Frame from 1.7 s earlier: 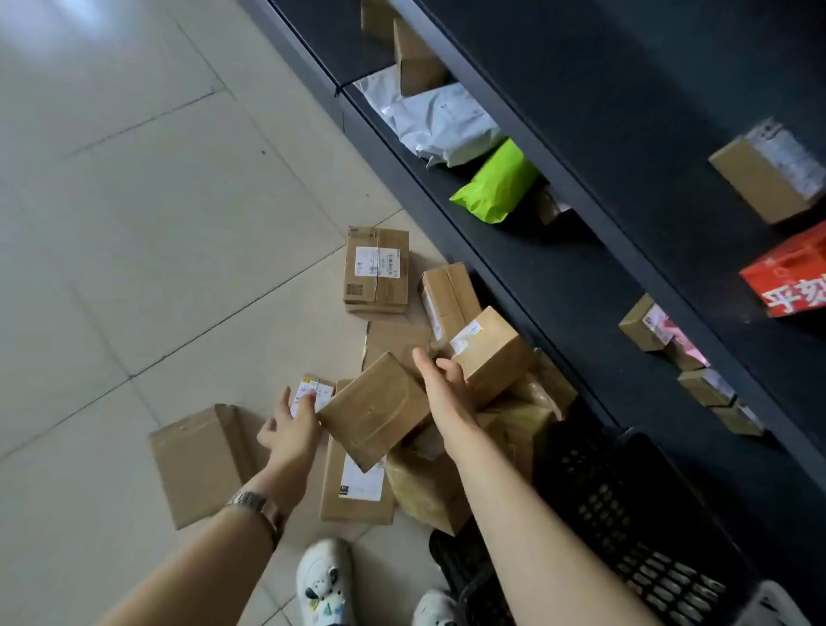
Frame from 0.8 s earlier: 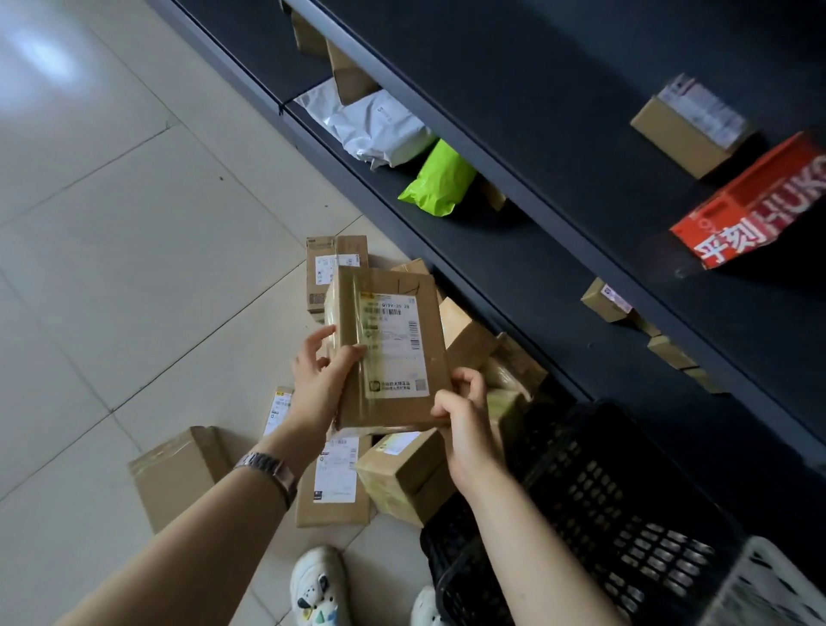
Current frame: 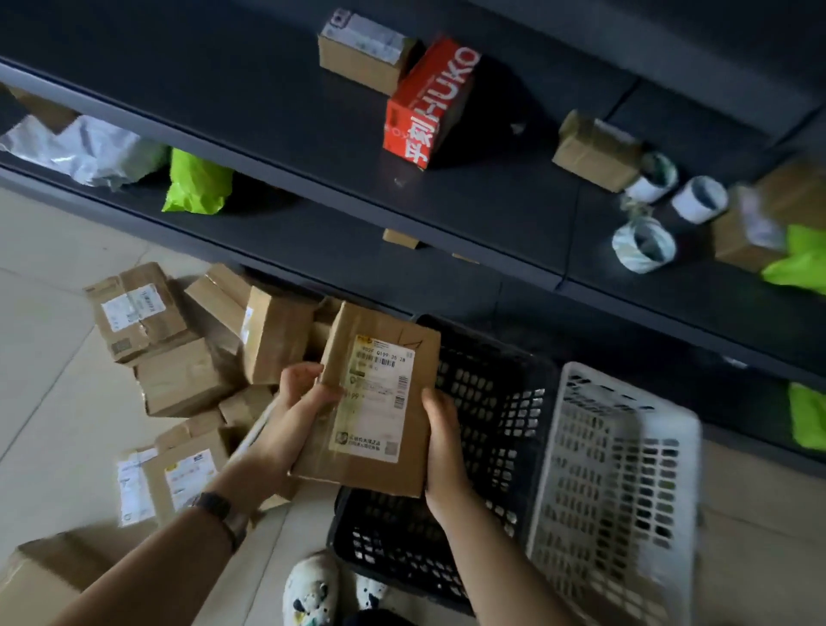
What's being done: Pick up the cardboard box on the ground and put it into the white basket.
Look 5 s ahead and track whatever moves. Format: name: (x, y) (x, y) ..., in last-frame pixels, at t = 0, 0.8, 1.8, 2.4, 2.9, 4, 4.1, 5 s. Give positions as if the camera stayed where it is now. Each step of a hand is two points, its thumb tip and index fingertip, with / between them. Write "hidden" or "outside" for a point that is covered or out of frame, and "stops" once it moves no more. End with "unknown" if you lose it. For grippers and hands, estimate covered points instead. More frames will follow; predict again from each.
cardboard box with white label and pen mark: (370, 400) (571, 479) (592, 470) stops
thick cardboard box with white label: (273, 458) (273, 458) (273, 458) (285, 444) (272, 433) (442, 415) (463, 420) (431, 395)
left hand: (341, 385)/(328, 372) (673, 505)/(622, 464) (532, 456)/(539, 444) (219, 426)/(226, 420) (197, 436)/(202, 428) (462, 407)/(428, 387) (494, 409)/(457, 394) (335, 410)/(346, 411)
right hand: (421, 392)/(414, 392) (687, 496)/(676, 495) (596, 473)/(588, 456) (289, 399)/(327, 400) (240, 415)/(286, 390) (501, 397)/(510, 391) (531, 403)/(534, 398) (463, 394)/(487, 375)

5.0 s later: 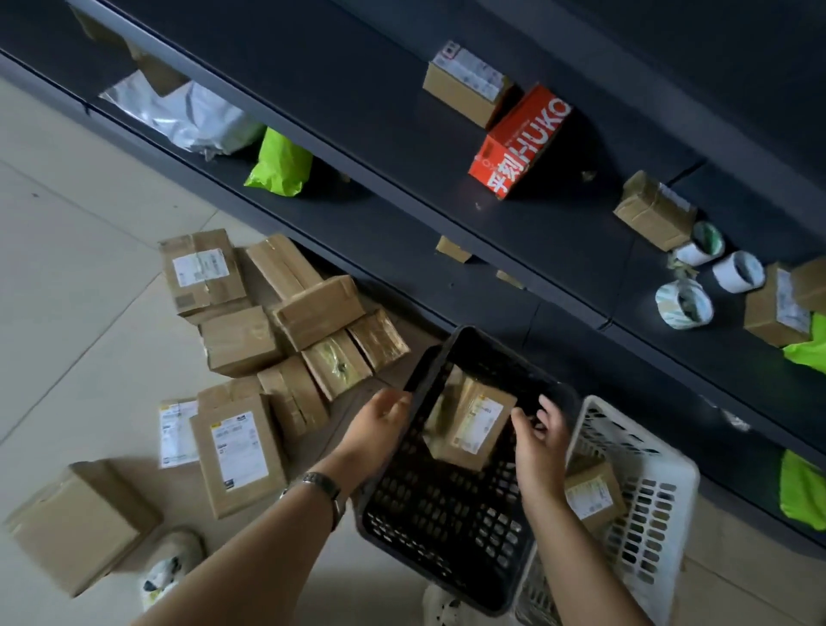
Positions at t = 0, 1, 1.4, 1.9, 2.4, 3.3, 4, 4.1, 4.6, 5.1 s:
flat cardboard box with large label: (239, 452) (227, 424) (360, 324) (505, 454) (483, 441) stops
small cardboard box with label: (178, 432) (178, 432) (178, 432) (178, 432) (178, 432) (178, 432) (186, 429) (176, 426) (239, 340) (486, 444)
left hand: (409, 399)/(415, 401) (158, 403)/(176, 402) (296, 312)/(291, 274) (512, 454)/(520, 432) (472, 430)/(483, 428) (154, 424)/(168, 419) (158, 432)/(168, 432) (142, 425)/(151, 421) (210, 339)/(198, 328) (476, 447)/(472, 427)
right hand: (520, 406)/(539, 394) (255, 395)/(259, 397) (364, 375)/(414, 328) (540, 455)/(550, 450) (522, 452)/(543, 428) (246, 411)/(252, 400) (179, 436)/(199, 426) (177, 425)/(189, 423) (236, 334)/(264, 315) (503, 436)/(521, 422)

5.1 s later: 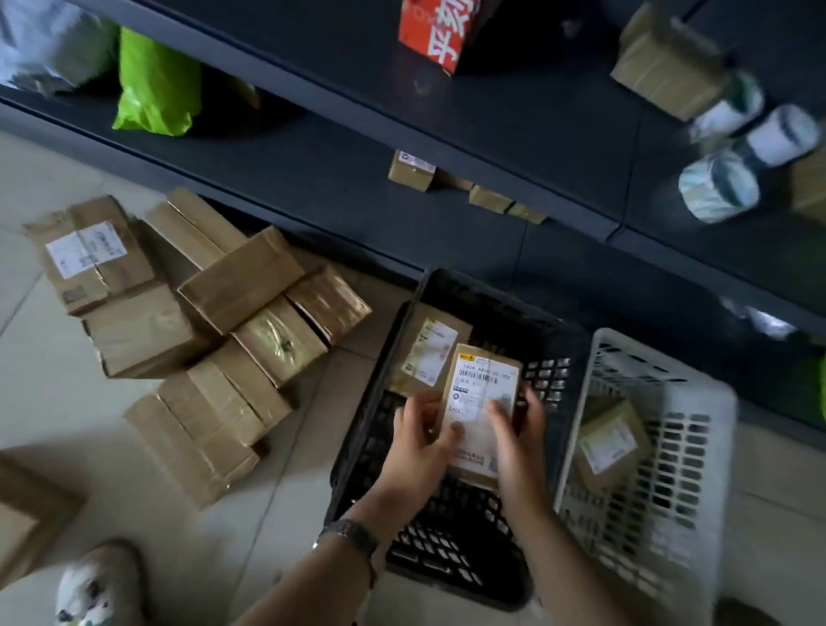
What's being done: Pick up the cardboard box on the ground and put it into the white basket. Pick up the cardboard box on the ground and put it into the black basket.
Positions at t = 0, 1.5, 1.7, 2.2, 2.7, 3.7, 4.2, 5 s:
small cardboard box with label: (478, 413) hidden hidden (391, 449) stops
cardboard box with handwritten number: (142, 332) (148, 363) (124, 385) (110, 389) (278, 409) (622, 552) (619, 529) (619, 529)
left hand: (458, 426)/(450, 400) (48, 340)/(89, 344) (22, 352)/(59, 348) outside (210, 403)/(213, 353) (654, 567)/(659, 531) (640, 400)/(669, 400) outside
right hand: (495, 404)/(517, 381) (169, 320)/(197, 335) (153, 350)/(179, 359) (96, 396)/(132, 373) (323, 430)/(324, 421) (666, 560)/(677, 564) (669, 425)/(682, 407) (154, 297)/(193, 290)

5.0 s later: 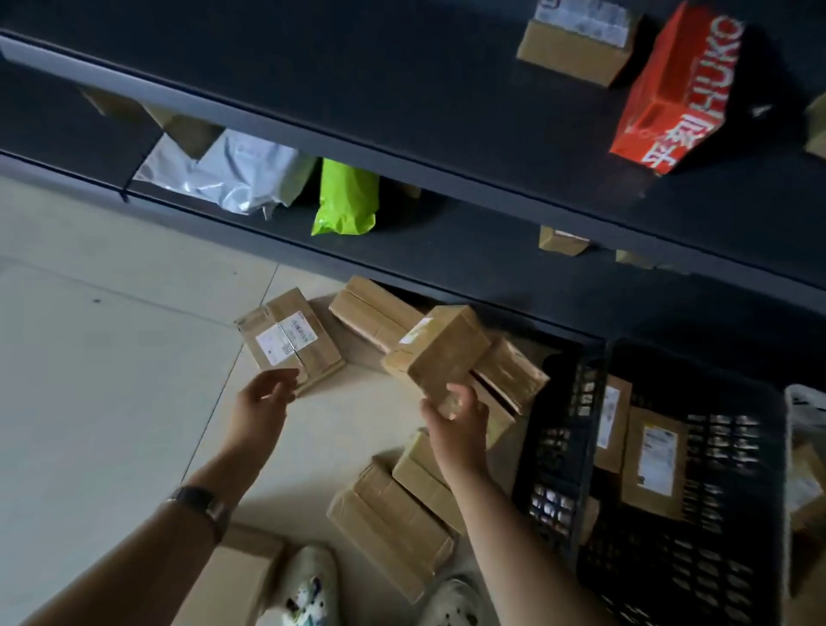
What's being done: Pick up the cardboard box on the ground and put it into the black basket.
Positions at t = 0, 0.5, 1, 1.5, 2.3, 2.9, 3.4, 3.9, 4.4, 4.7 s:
cardboard box with torn label: (436, 350) (440, 347) (445, 348) (797, 537) (790, 560) stops
cardboard box with a hole: (232, 578) (232, 578) (232, 578) (232, 578) (232, 578) (232, 578) (232, 578) (232, 578) (232, 578) (198, 559)
left hand: (287, 382)/(299, 376) (340, 421)/(349, 416) (415, 323)/(435, 333) outside outside outside unknown
right hand: (423, 401)/(441, 389) (399, 351)/(443, 363) (479, 372)/(469, 363) outside outside outside unknown

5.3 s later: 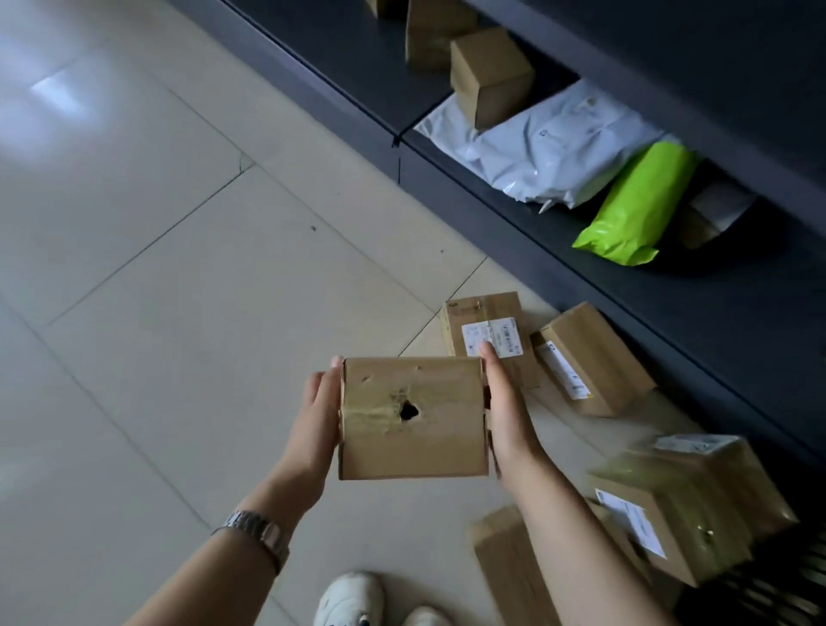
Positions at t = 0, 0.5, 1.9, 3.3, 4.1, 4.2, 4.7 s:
cardboard box with a hole: (413, 418) (617, 391) outside outside stops
cardboard box with yellowish tape: (671, 516) (671, 516) (671, 516) (651, 516) (553, 408) (548, 408) (551, 437)
left hand: (341, 354)/(367, 381) (609, 330)/(606, 309) outside (692, 508)/(680, 481) (579, 374)/(542, 357) (577, 364)/(545, 361) (588, 359)/(584, 370)
right hand: (476, 342)/(452, 365) (693, 436)/(715, 435) outside (768, 533)/(749, 534) (647, 454)/(646, 468) (632, 439)/(634, 455) (672, 482)/(644, 492)

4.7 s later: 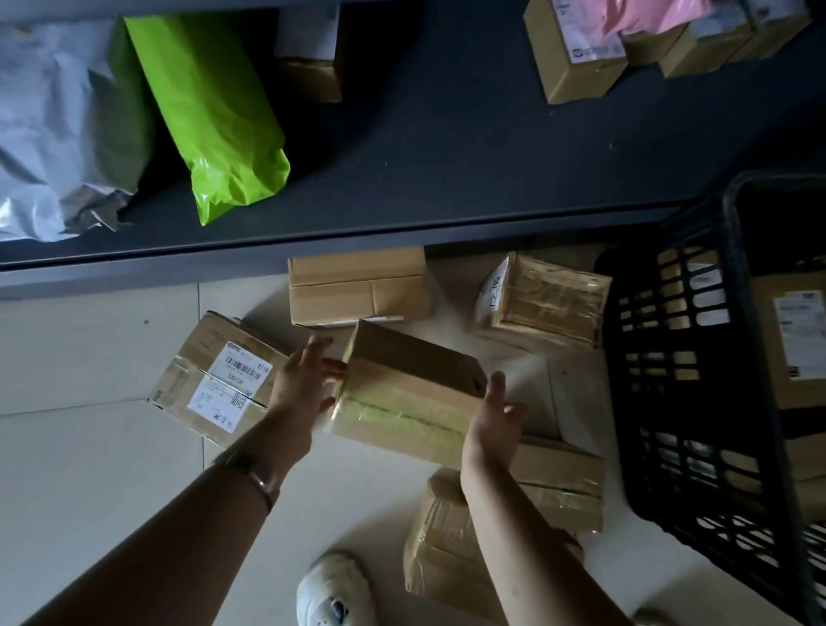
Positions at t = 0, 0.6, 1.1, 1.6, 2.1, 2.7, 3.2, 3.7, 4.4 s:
cardboard box with yellowish tape: (408, 394) (611, 332) outside outside outside outside stops
worn cardboard box with shiny tape: (545, 302) (545, 302) (545, 302) (545, 302) (545, 302) (545, 302) (521, 329) (633, 216) outside
left hand: (322, 338)/(339, 344) outside/(660, 290) unknown
right hand: (498, 375)/(492, 397) outside unknown

